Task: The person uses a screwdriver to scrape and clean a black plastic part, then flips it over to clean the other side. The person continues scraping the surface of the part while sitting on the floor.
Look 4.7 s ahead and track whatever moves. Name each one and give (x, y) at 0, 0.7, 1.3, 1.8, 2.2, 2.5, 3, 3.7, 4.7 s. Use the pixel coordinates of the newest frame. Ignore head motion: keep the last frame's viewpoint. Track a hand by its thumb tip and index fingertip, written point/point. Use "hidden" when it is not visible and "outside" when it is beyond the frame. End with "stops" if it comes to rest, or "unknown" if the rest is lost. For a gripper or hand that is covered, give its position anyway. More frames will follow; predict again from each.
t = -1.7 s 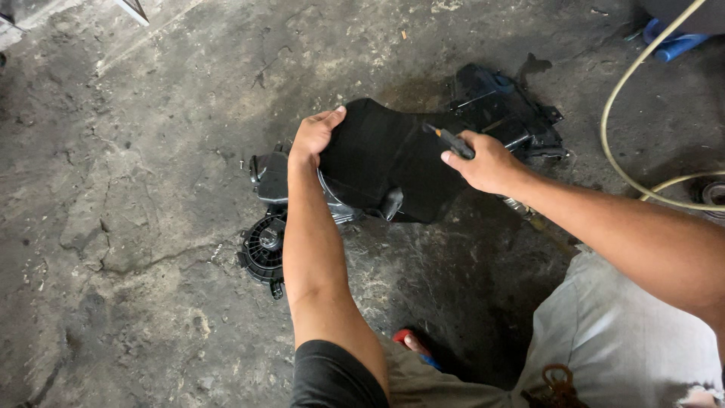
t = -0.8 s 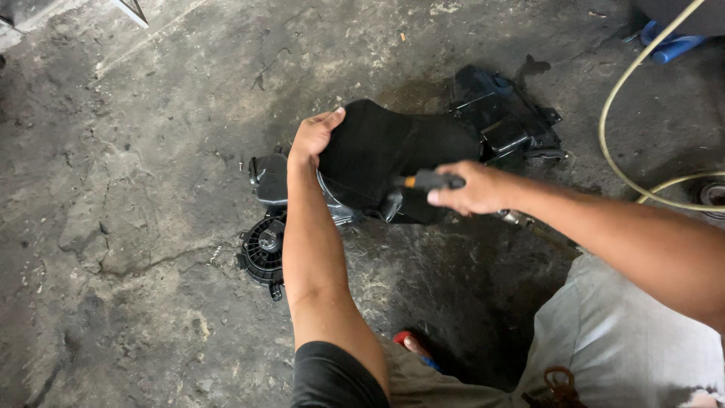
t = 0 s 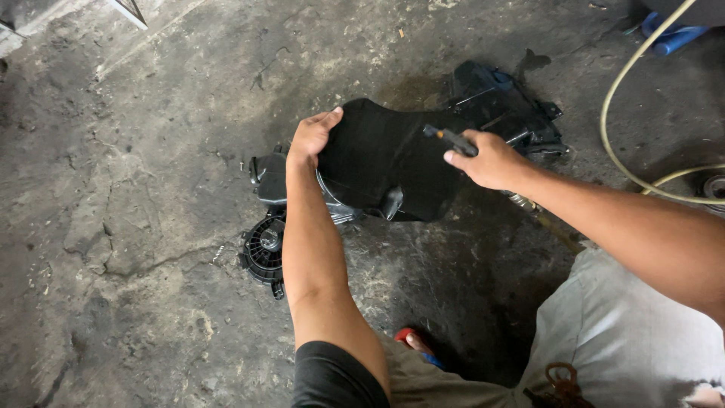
black air blow gun with orange tip: (460, 143) (454, 152) (442, 174) (436, 191) (450, 160) (444, 174) (454, 151) (457, 144) (458, 145)
right hand: (448, 158)/(459, 159) (442, 166)/(456, 170) (431, 193)/(443, 192) (427, 206)/(438, 203) (439, 172)/(455, 174) (434, 189)/(440, 185) (442, 163)/(455, 157) (444, 156)/(456, 152) (445, 157)/(457, 152)

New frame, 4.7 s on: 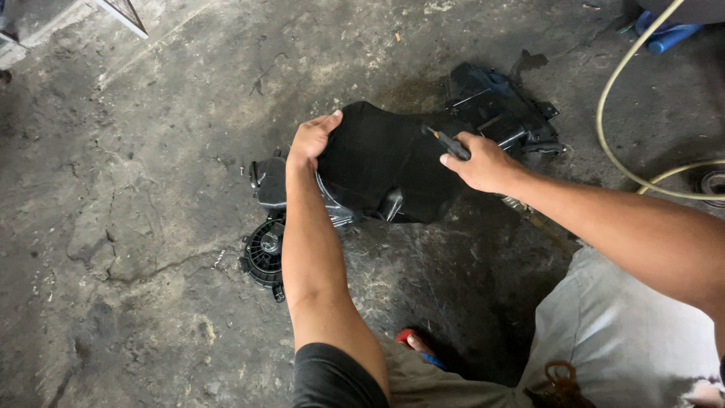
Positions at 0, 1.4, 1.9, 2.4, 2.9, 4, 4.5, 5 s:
black air blow gun with orange tip: (457, 147) (452, 162) (453, 166) (446, 183) (445, 182) (478, 144) (464, 166) (462, 175)
right hand: (444, 159)/(456, 154) (442, 174)/(454, 177) (442, 180)/(454, 182) (440, 199)/(449, 200) (436, 199)/(444, 195) (464, 157)/(474, 156) (456, 182)/(464, 183) (454, 190)/(461, 192)

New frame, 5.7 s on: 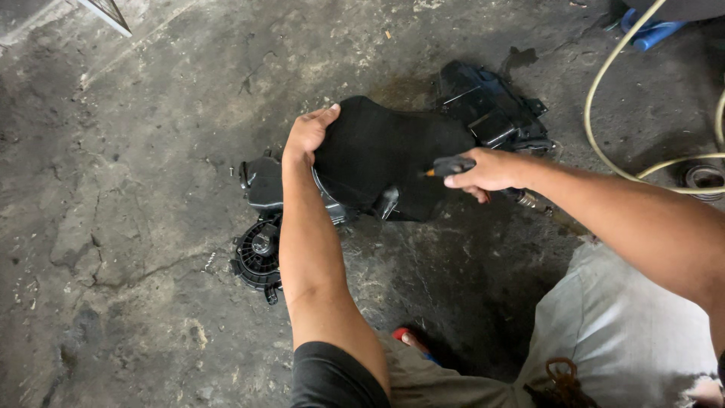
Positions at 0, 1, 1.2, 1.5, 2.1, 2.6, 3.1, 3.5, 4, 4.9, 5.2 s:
black air blow gun with orange tip: (457, 165) (451, 186) (455, 173) (461, 159) (462, 160) (459, 171) (465, 150) (470, 140) (471, 141) (463, 163) (457, 175)
right hand: (449, 183)/(456, 185) (446, 204)/(464, 208) (449, 192)/(459, 194) (452, 178)/(461, 180) (454, 179)/(463, 181) (452, 189)/(460, 191) (455, 165)/(467, 165) (459, 154)/(470, 155) (459, 158)/(468, 159) (455, 179)/(465, 181) (453, 194)/(466, 197)

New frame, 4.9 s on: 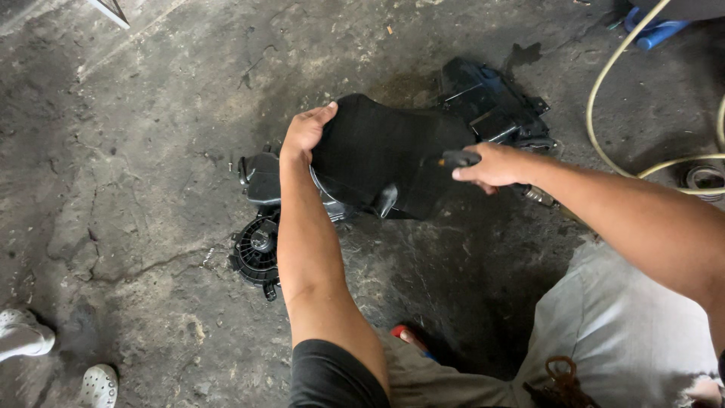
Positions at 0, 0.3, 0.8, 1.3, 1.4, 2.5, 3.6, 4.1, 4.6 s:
black air blow gun with orange tip: (463, 159) (458, 171) (465, 156) (467, 153) (472, 145) (460, 176) (477, 139) (470, 156) (483, 134)
left hand: (333, 105)/(335, 111) (333, 105)/(336, 111) (333, 106)/(335, 112) (332, 105)/(334, 112) (332, 106)/(334, 111) (327, 109)/(330, 116) (322, 118)/(327, 124) stops
right hand: (456, 175)/(465, 177) (453, 190)/(466, 194) (457, 175)/(468, 178) (459, 172)/(471, 175) (463, 161)/(472, 163) (456, 193)/(473, 197) (467, 154)/(479, 156) (465, 175)/(474, 178) (470, 150)/(481, 152)

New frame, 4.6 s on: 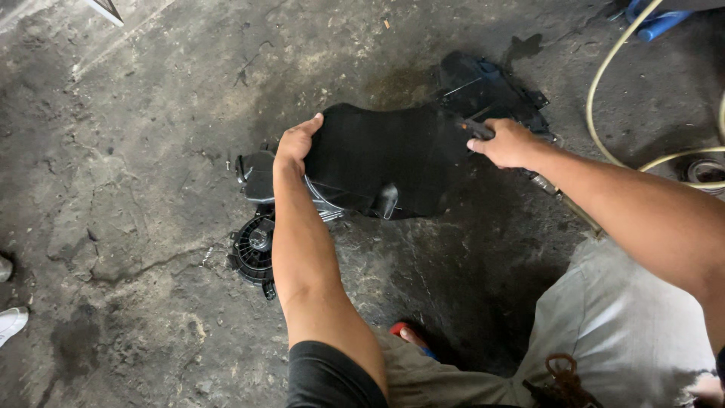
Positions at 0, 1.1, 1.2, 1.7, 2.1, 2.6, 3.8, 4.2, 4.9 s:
black air blow gun with orange tip: (481, 129) (459, 173) (462, 162) (457, 181) (461, 172) (459, 185) (471, 150) (476, 138) (471, 142)
right hand: (469, 146)/(480, 147) (455, 190)/(469, 191) (457, 180)/(466, 179) (454, 199)/(474, 200) (456, 190)/(474, 192) (457, 202)/(478, 205) (462, 165)/(473, 160) (467, 152)/(479, 150) (462, 157)/(473, 157)

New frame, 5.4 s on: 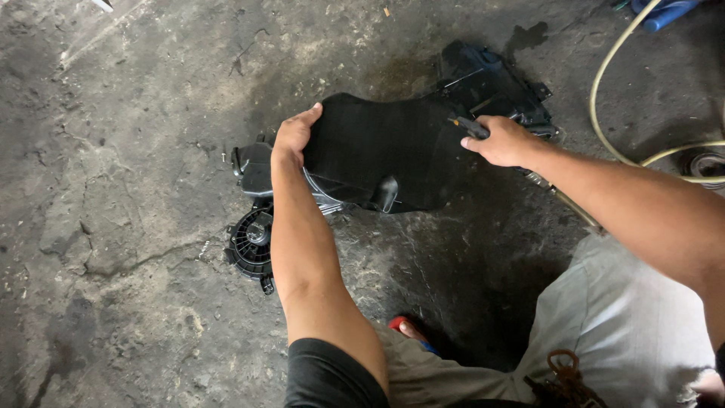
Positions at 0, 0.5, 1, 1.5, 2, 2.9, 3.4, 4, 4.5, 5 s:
black air blow gun with orange tip: (475, 128) (475, 128) (479, 128) (480, 126) (475, 135) (467, 169) (471, 162) (479, 137) (483, 129) (472, 138)
right hand: (465, 142)/(480, 141) (465, 144)/(476, 145) (468, 142)/(481, 139) (466, 140)/(479, 136) (467, 152)/(473, 151) (465, 188)/(485, 190) (470, 178)/(488, 180) (471, 155)/(477, 154) (473, 141)/(486, 137) (465, 153)/(474, 152)

